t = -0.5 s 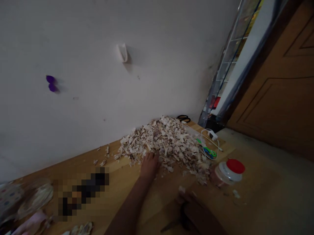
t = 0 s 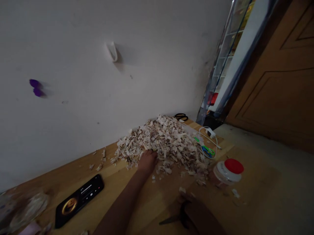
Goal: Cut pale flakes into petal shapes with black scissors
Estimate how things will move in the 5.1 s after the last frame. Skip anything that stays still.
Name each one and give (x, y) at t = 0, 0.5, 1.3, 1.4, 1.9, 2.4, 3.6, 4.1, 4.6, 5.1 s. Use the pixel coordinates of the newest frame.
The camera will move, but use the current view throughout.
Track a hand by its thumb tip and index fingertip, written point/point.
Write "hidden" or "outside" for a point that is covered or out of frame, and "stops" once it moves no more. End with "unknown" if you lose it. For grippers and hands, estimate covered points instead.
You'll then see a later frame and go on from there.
black scissors: (180, 217) (193, 214) (142, 199) (142, 201) (142, 209) (142, 206) (143, 201) (143, 202) (146, 198) (132, 229)
pale flake: hidden (153, 165) (135, 206) (135, 207) (133, 210) (134, 209) (137, 208) (135, 214) (135, 211) (104, 214)
left hand: (158, 161)/(158, 160) (156, 167)/(153, 164) (136, 211)/(132, 202) (137, 212)/(133, 204) (134, 215)/(134, 205) (135, 211)/(134, 202) (137, 211)/(134, 204) (131, 209)/(135, 212) (134, 213)/(135, 213) (104, 215)/(104, 215)
right hand: (189, 218)/(178, 207) (191, 214)/(183, 203) (134, 208)/(138, 203) (135, 210)/(138, 205) (138, 216)/(138, 213) (136, 211)/(137, 206) (138, 209)/(139, 205) (136, 209)/(138, 203) (139, 205)/(142, 198) outside/(133, 232)

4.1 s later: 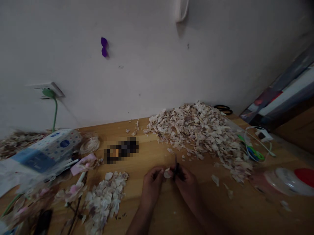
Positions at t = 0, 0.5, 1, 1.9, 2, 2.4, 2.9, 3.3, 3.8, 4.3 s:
black scissors: (176, 168) (179, 166) (163, 183) (164, 181) (164, 181) (165, 181) (176, 171) (159, 162) (165, 158) (169, 159)
pale flake: (168, 174) (168, 172) (143, 164) (155, 167) (154, 167) (155, 165) hidden hidden hidden hidden
left hand: (165, 169)/(167, 173) (167, 172)/(166, 173) (143, 164)/(142, 165) (153, 167)/(153, 166) (153, 167)/(153, 166) (153, 167)/(153, 166) (111, 196)/(112, 187) (142, 186)/(147, 174) (161, 168)/(163, 158) (162, 167)/(161, 157)
right hand: (171, 170)/(170, 168) (173, 169)/(173, 165) (163, 189)/(164, 185) (162, 187)/(163, 185) (162, 187)/(163, 185) (163, 185)/(164, 188) (175, 177)/(172, 173) (163, 165)/(159, 162) (168, 162)/(164, 158) (165, 163)/(161, 156)

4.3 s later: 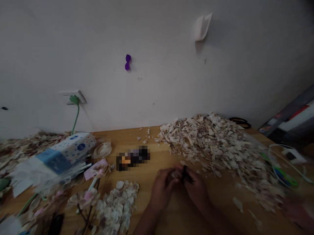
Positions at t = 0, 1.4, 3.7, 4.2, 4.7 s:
black scissors: (184, 173) (175, 179) hidden hidden (268, 233)
pale flake: (175, 175) (160, 170) hidden hidden hidden
left hand: (177, 181)/(176, 170) (158, 168)/(157, 166) unknown
right hand: (180, 177)/(175, 168) (174, 184)/(174, 183) unknown

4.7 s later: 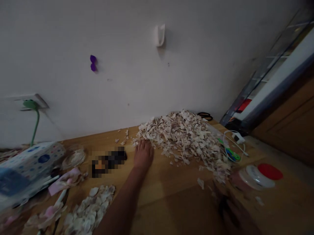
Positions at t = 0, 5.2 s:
black scissors: (222, 202) (171, 175)
left hand: (152, 149)/(150, 141) (144, 166)/(140, 163)
right hand: (223, 208)/(219, 199) (172, 181)/(166, 177)

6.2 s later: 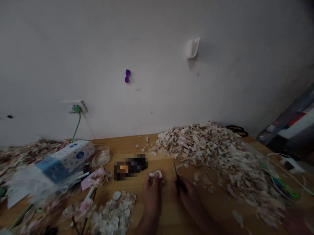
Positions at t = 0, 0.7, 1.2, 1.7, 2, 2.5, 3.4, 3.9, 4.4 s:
black scissors: (178, 178) (169, 187) stops
right hand: (174, 182)/(174, 186) (168, 194)/(169, 193) (169, 193)/(168, 191) (169, 193)/(168, 192) (170, 192)/(168, 192) (172, 195)/(169, 190) stops

